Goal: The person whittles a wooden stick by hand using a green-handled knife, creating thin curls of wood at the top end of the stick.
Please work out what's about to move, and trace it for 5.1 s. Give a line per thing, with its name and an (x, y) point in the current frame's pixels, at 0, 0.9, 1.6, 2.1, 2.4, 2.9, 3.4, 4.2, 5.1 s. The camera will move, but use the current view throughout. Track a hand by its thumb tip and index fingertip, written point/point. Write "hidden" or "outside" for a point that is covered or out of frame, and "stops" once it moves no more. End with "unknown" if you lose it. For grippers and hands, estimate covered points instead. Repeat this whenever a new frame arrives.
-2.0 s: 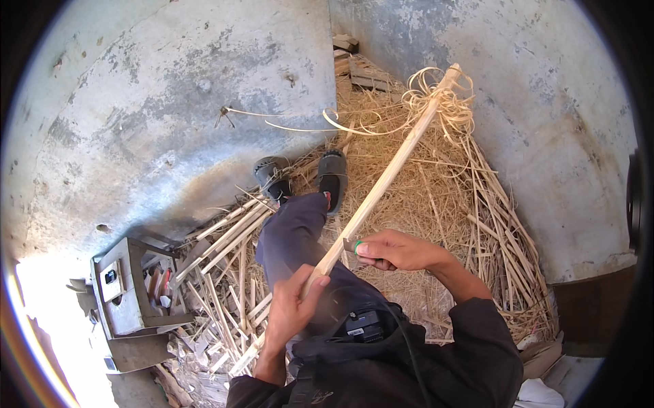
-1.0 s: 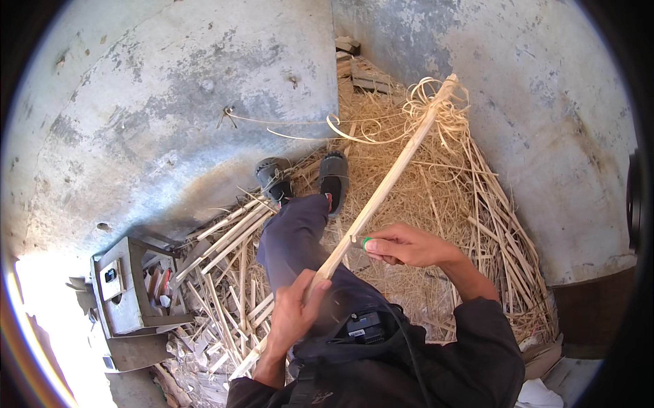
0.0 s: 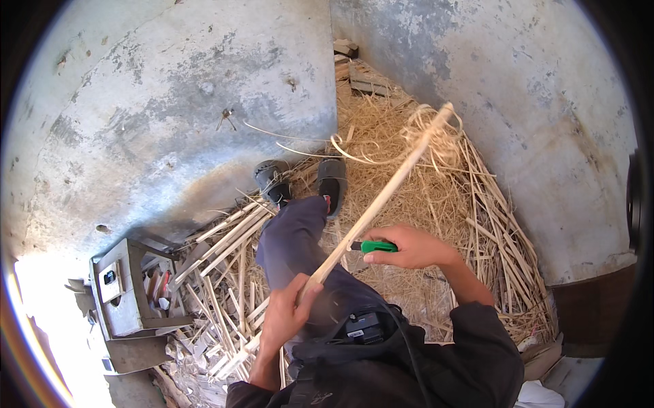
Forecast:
wooden stick with curled shavings: (360, 225) (349, 201) (331, 192) (342, 203) (346, 207) (348, 212) (354, 212) (334, 209) (351, 195)
green-handled utility knife: (375, 246) (366, 229) (372, 219) (372, 233) (372, 235) (379, 215) (391, 203) (442, 196) (357, 235)
left hand: (319, 285)/(311, 291) (323, 272)/(319, 280) (313, 269)/(314, 281) (319, 271)/(316, 278) (322, 273)/(317, 278) (325, 275)/(319, 280) (325, 276)/(317, 284) (309, 276)/(308, 289) (323, 273)/(326, 279)
right hand: (366, 257)/(370, 254) (354, 237)/(356, 211) (358, 221)/(369, 211) (342, 226)/(348, 210) (345, 226)/(350, 216) (351, 223)/(354, 219) (367, 218)/(366, 213) (417, 194)/(420, 187) (346, 245)/(351, 223)

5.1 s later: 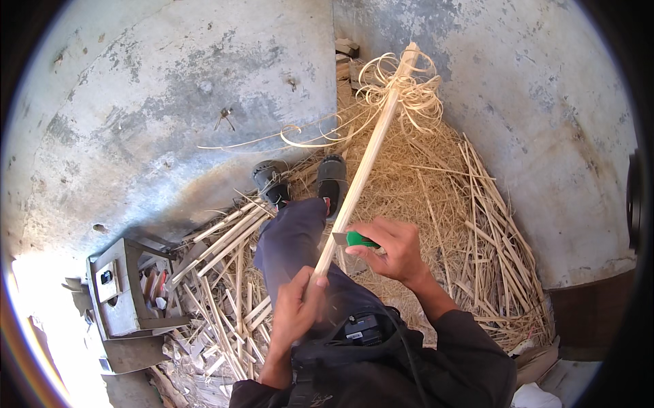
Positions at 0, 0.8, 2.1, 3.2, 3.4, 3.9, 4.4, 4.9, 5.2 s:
wooden stick with curled shavings: (352, 199) (343, 209) (326, 203) (336, 205) (337, 212) (333, 224) (339, 233) (349, 213) (351, 208)
green-handled utility knife: (358, 241) (361, 233) (359, 236) (351, 236) (359, 226) (360, 218) (392, 186) (359, 240) (354, 245)
left hand: (323, 278)/(325, 284) (318, 281)/(317, 295) (305, 279)/(310, 299) (311, 275)/(311, 293) (313, 279)/(311, 296) (313, 288)/(310, 298) (315, 297)/(310, 310) (322, 279)/(323, 282) (321, 278)/(326, 277)
right hand: (346, 252)/(352, 229) (349, 240)/(359, 223) (347, 241)/(354, 226) (339, 245)/(350, 229) (343, 238)/(354, 223) (347, 226)/(358, 214) (379, 185)/(380, 180) (345, 248)/(355, 234) (340, 256)/(351, 238)

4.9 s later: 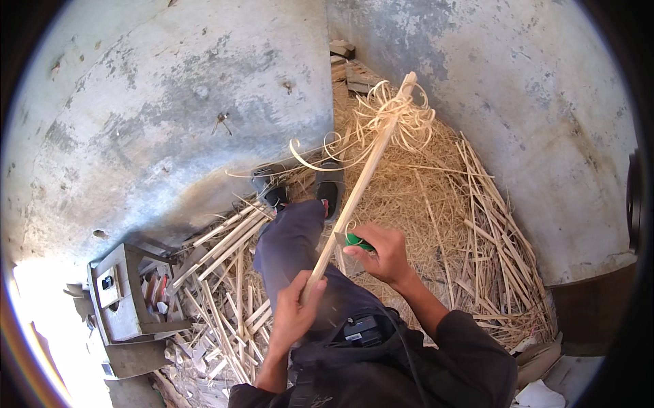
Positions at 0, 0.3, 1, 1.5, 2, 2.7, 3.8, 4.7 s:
wooden stick with curled shavings: (346, 214) (348, 209) (343, 212) (346, 218) (328, 229) (350, 209) (345, 209) (337, 226)
green-handled utility knife: (357, 242) (351, 246) (353, 242) (370, 221) (394, 186) (357, 241) (358, 233) (373, 202)
left hand: (320, 281)/(321, 284) (319, 280)/(324, 279) (319, 284)/(323, 284) (319, 288)/(322, 291) (308, 296)/(312, 301) (322, 276)/(327, 271) (319, 285)/(321, 286) (315, 292)/(316, 298)
right hand: (343, 250)/(353, 235) (338, 257)/(348, 240) (341, 249)/(349, 234) (352, 226)/(361, 215) (380, 182)/(385, 182) (343, 249)/(353, 234) (346, 238)/(356, 223) (357, 204)/(365, 191)

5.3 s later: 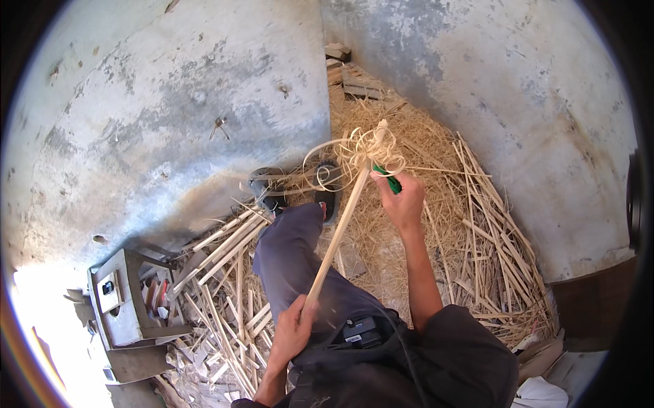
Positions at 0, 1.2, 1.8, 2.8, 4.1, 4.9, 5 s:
wooden stick with curled shavings: (335, 243) (339, 205) (361, 205) (350, 200) (347, 227) (338, 215) (338, 207)
green-handled utility knife: (387, 177) (362, 224) (382, 204) (353, 242) (387, 190) (389, 201) (372, 221)
left hand: (314, 303)/(316, 310) (320, 271)/(332, 281) (319, 276)/(334, 270) (317, 267)/(331, 265) (313, 288)/(325, 280) (309, 287)/(316, 275) (309, 279)/(315, 266)
right hand: (372, 174)/(377, 171) (339, 229)/(331, 216) (362, 202)/(347, 201) (341, 252)/(347, 233) (368, 197)/(374, 188) (380, 196)/(382, 191) (363, 218)/(366, 209)

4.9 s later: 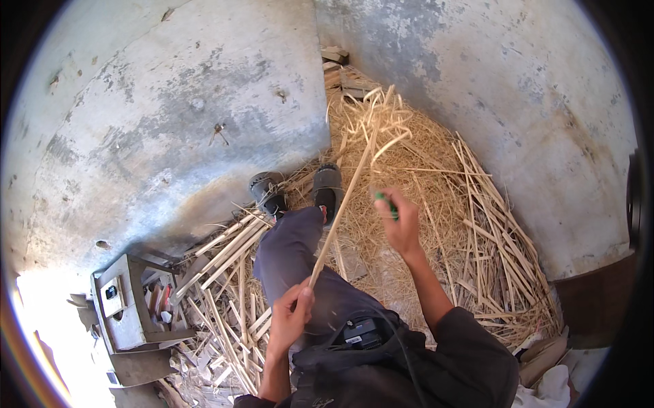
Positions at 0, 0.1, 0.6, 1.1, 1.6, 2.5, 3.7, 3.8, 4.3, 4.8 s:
wooden stick with curled shavings: (337, 218) (337, 210) (348, 201) (348, 201) (347, 205) (346, 218) (353, 219) (353, 218) (340, 229) (348, 217)
green-handled utility knife: (387, 203) (370, 223) (350, 247) (352, 243) (362, 231) (379, 211) (381, 209) (381, 209) (399, 188) (367, 224)
left hand: (309, 290)/(316, 278) (309, 282)/(314, 269) (316, 277)/(317, 260) (316, 277)/(317, 260) (316, 281)/(317, 267) (313, 291)/(318, 277) (318, 292)/(328, 279) (317, 293)/(327, 280) (309, 298)/(321, 287) (313, 289)/(329, 281)
right hand: (378, 198)/(380, 194) (361, 221)/(364, 212) (337, 257)/(343, 239) (338, 253)/(345, 235) unknown

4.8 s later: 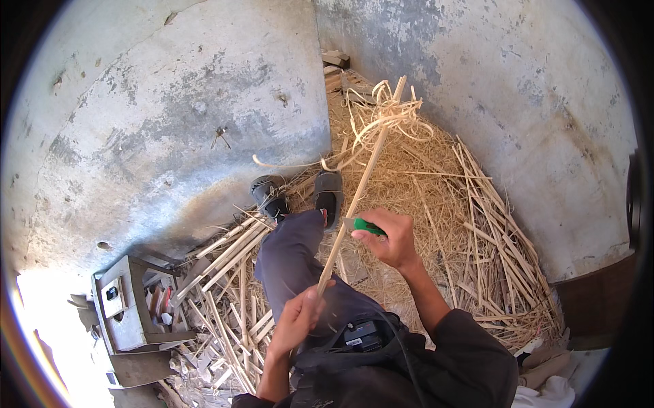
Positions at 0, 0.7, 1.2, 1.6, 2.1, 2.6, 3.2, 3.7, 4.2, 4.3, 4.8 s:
wooden stick with curled shavings: (347, 219) (347, 205) (344, 203) (359, 230) (352, 218) (353, 217) (346, 221) (337, 228) (345, 221) (345, 221) (336, 229)
green-handled utility knife: (366, 226) (353, 243) (352, 239) (395, 196) (369, 225) (367, 226) (374, 211) (396, 190) (372, 214) (373, 213) (401, 182)
left hand: (313, 290)/(329, 283) (312, 283)/(334, 289) (315, 284)/(330, 293) (323, 300)/(333, 308) (319, 294)/(331, 301) (320, 295)/(329, 299) (316, 294)/(321, 300) (310, 302)/(316, 308) (318, 296)/(321, 301) (318, 296)/(320, 301) (308, 305)/(314, 309)
right hand: (352, 232)/(360, 219) (341, 254)/(350, 237) (340, 247)/(350, 232) (378, 197)/(385, 190) (356, 230)/(364, 215) (351, 234)/(360, 219) (359, 214)/(368, 202) (383, 186)/(389, 180) (360, 217)/(367, 207) (359, 216)/(367, 205) (392, 177)/(397, 180)

